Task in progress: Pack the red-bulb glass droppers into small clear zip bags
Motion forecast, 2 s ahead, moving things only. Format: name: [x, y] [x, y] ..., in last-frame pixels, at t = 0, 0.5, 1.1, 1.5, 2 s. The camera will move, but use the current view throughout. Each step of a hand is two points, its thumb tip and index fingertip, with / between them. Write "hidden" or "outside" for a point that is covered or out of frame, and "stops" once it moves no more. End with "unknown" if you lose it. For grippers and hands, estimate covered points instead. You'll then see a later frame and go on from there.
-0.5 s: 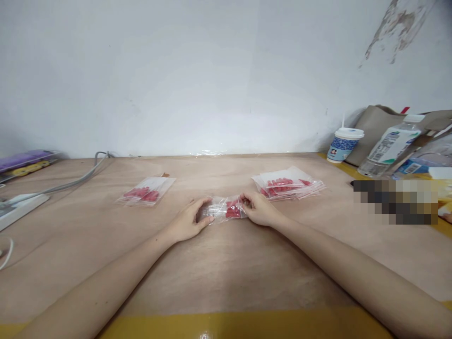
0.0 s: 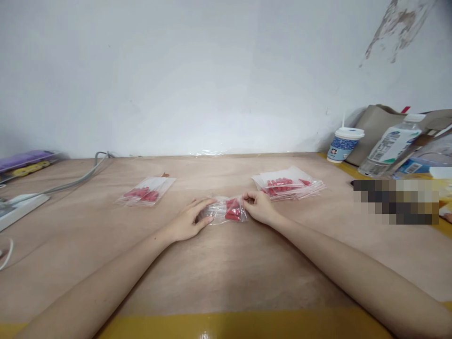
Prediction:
right hand: [242, 202]/[240, 205] [235, 216]/[235, 218] [239, 213]/[239, 217] [241, 214]/[242, 221] [242, 233]/[229, 211]

